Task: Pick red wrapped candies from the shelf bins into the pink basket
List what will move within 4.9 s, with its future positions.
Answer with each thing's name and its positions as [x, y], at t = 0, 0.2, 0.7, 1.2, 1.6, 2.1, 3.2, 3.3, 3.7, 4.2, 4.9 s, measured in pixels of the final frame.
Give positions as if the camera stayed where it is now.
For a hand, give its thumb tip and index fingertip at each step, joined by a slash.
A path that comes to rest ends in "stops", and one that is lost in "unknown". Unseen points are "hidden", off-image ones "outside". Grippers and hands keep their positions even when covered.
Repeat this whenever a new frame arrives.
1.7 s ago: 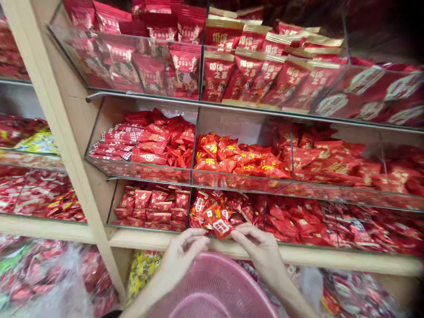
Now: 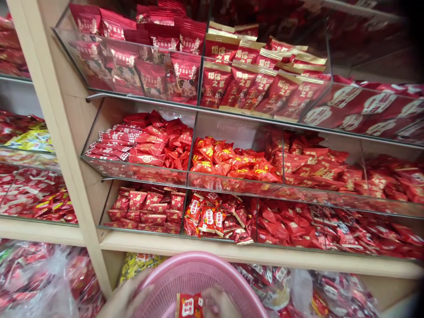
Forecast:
pink plastic basket: [195, 290] [191, 298] [194, 294] [186, 306] outside outside [185, 306] [185, 305] outside outside outside
red wrapped candy: [190, 307] [190, 310] outside outside stops
red wrapped candy: [219, 219] [219, 219] [210, 215] [216, 215] [203, 292] [193, 314] [190, 309] [190, 309] [190, 309] hidden hidden
red wrapped candy: hidden hidden hidden [194, 210] [194, 210] [194, 210] [196, 207] [197, 205] [194, 260] [180, 307] [188, 297]
left hand: [151, 284]/[156, 267] [157, 291]/[162, 280] [160, 288]/[168, 279] [161, 286]/[171, 279] [163, 287]/[174, 283] [162, 289]/[171, 285] [160, 287]/[169, 277] [160, 288]/[170, 278] stops
right hand: [205, 307]/[200, 302] [222, 243]/[214, 236] [205, 217]/[205, 205] [211, 218]/[214, 207] [198, 301]/[201, 284] [190, 314]/[198, 302] [201, 197]/[201, 201] [205, 196]/[205, 199] [207, 258]/[206, 260] [179, 308]/[180, 291] [196, 300]/[194, 289]

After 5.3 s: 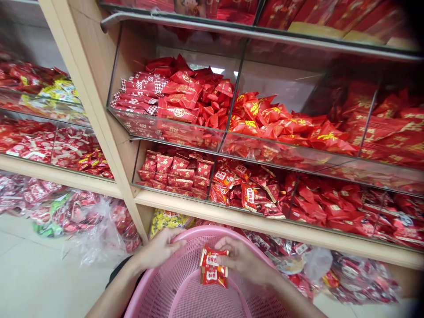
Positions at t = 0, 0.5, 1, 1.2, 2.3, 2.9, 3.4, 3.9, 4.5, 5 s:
pink plastic basket: [207, 279] [211, 281] [213, 261] [218, 261] [217, 268] [213, 272] [218, 267] stops
red wrapped candy: [214, 259] [207, 272] [212, 255] [214, 255] stops
red wrapped candy: [249, 196] [249, 196] [249, 196] [249, 196] [261, 194] [222, 245] [213, 252] [219, 250] [210, 248] [210, 250]
left hand: [189, 241]/[197, 237] [190, 240]/[197, 236] [188, 239]/[193, 231] [189, 239]/[195, 232] [188, 240]/[196, 232] [187, 240]/[192, 227] [208, 252]/[212, 252] [210, 247]/[213, 242] [201, 237]/[199, 246] [206, 237]/[204, 243]
right hand: [218, 261]/[217, 253] [205, 274]/[209, 265] [217, 254]/[217, 243] [221, 268]/[216, 242] [254, 197]/[261, 181] [224, 235]/[221, 242] [211, 247]/[206, 253] [214, 259]/[211, 247] [221, 245]/[211, 237] [223, 243]/[212, 234]

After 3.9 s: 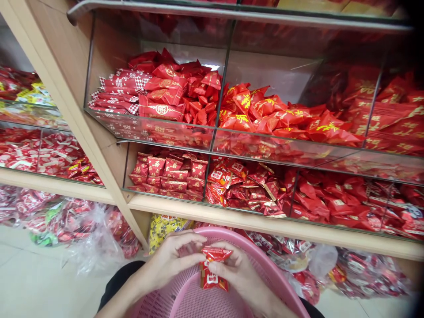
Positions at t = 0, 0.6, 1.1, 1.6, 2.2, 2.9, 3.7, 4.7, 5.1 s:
pink plastic basket: [212, 281] [212, 281] [212, 281] [212, 281] [207, 296] [214, 269] [205, 288] [197, 298] [202, 295]
red wrapped candy: [215, 257] [205, 255] [206, 257] [210, 256] [182, 308] [182, 281] [171, 304] stops
red wrapped candy: hidden hidden hidden hidden hidden hidden [243, 168] [179, 286] [182, 290]
left hand: [206, 254]/[209, 248] [197, 243]/[194, 252] [202, 243]/[200, 249] [204, 242]/[203, 246] [182, 239]/[186, 241] [185, 245]/[191, 247] [182, 245]/[188, 250] [183, 245]/[191, 245] [183, 246]/[189, 248]
right hand: [211, 267]/[208, 253] [218, 251]/[207, 242] [220, 248]/[208, 239] [212, 270]/[207, 241] [187, 317]/[178, 293] [180, 283]/[176, 264] [242, 173]/[246, 161] [189, 295]/[174, 273] [186, 289]/[174, 275]

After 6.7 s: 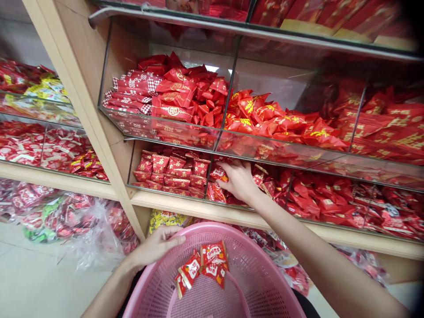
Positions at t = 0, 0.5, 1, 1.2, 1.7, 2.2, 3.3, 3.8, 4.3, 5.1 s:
red wrapped candy: [219, 175] [229, 207] [196, 304] [199, 304] [193, 255] [192, 256] [195, 253] stops
red wrapped candy: hidden hidden hidden hidden hidden hidden [231, 194] [234, 229] [219, 246] [240, 243]
right hand: [219, 179]/[218, 164] [227, 216]/[226, 193] outside/[188, 296] outside/[187, 294] [198, 267]/[185, 245] [195, 271]/[187, 246] [237, 193]/[235, 188] [237, 233]/[232, 220] [224, 255]/[213, 236] [233, 251]/[227, 237]

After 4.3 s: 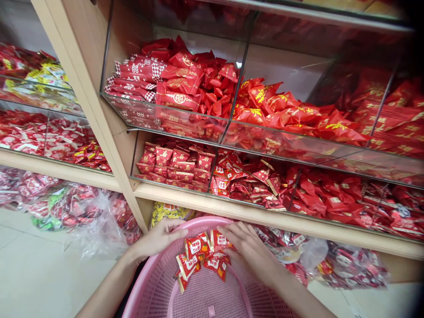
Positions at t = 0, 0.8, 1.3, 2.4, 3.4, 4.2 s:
red wrapped candy: [197, 246] [199, 245] [201, 251] [203, 255] [204, 245] [198, 245]
red wrapped candy: [221, 239] [243, 237] [227, 239] [243, 235] [232, 233] [219, 297]
left hand: [189, 232]/[194, 236] [198, 258]/[199, 237] [199, 255]/[205, 245] [210, 262]/[216, 240] [199, 249]/[209, 236] [180, 237]/[186, 221]
right hand: [227, 249]/[216, 230] [235, 245]/[230, 231] [214, 241]/[217, 241] [225, 238]/[230, 237] [229, 239]/[229, 219] [227, 306]/[219, 285]

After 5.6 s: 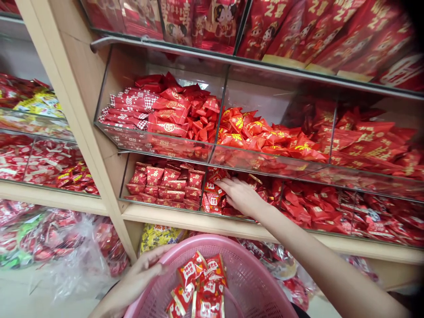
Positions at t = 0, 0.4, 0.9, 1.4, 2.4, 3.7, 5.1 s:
pink plastic basket: [209, 284] [208, 282] [209, 276] [210, 272] [212, 275] [216, 288] hidden
red wrapped candy: [219, 186] [222, 184] [224, 233] [213, 275] [225, 294] [216, 294] hidden
left hand: [166, 267]/[177, 245] [167, 266]/[177, 246] [170, 262]/[179, 244] [170, 259]/[177, 242] [170, 259]/[176, 243] [174, 259]/[181, 240] unknown
right hand: [230, 192]/[216, 183] [228, 192]/[218, 177] [227, 243]/[214, 214] [215, 293]/[201, 248] [219, 281]/[214, 278] [221, 311]/[217, 286] [221, 177]/[225, 177]

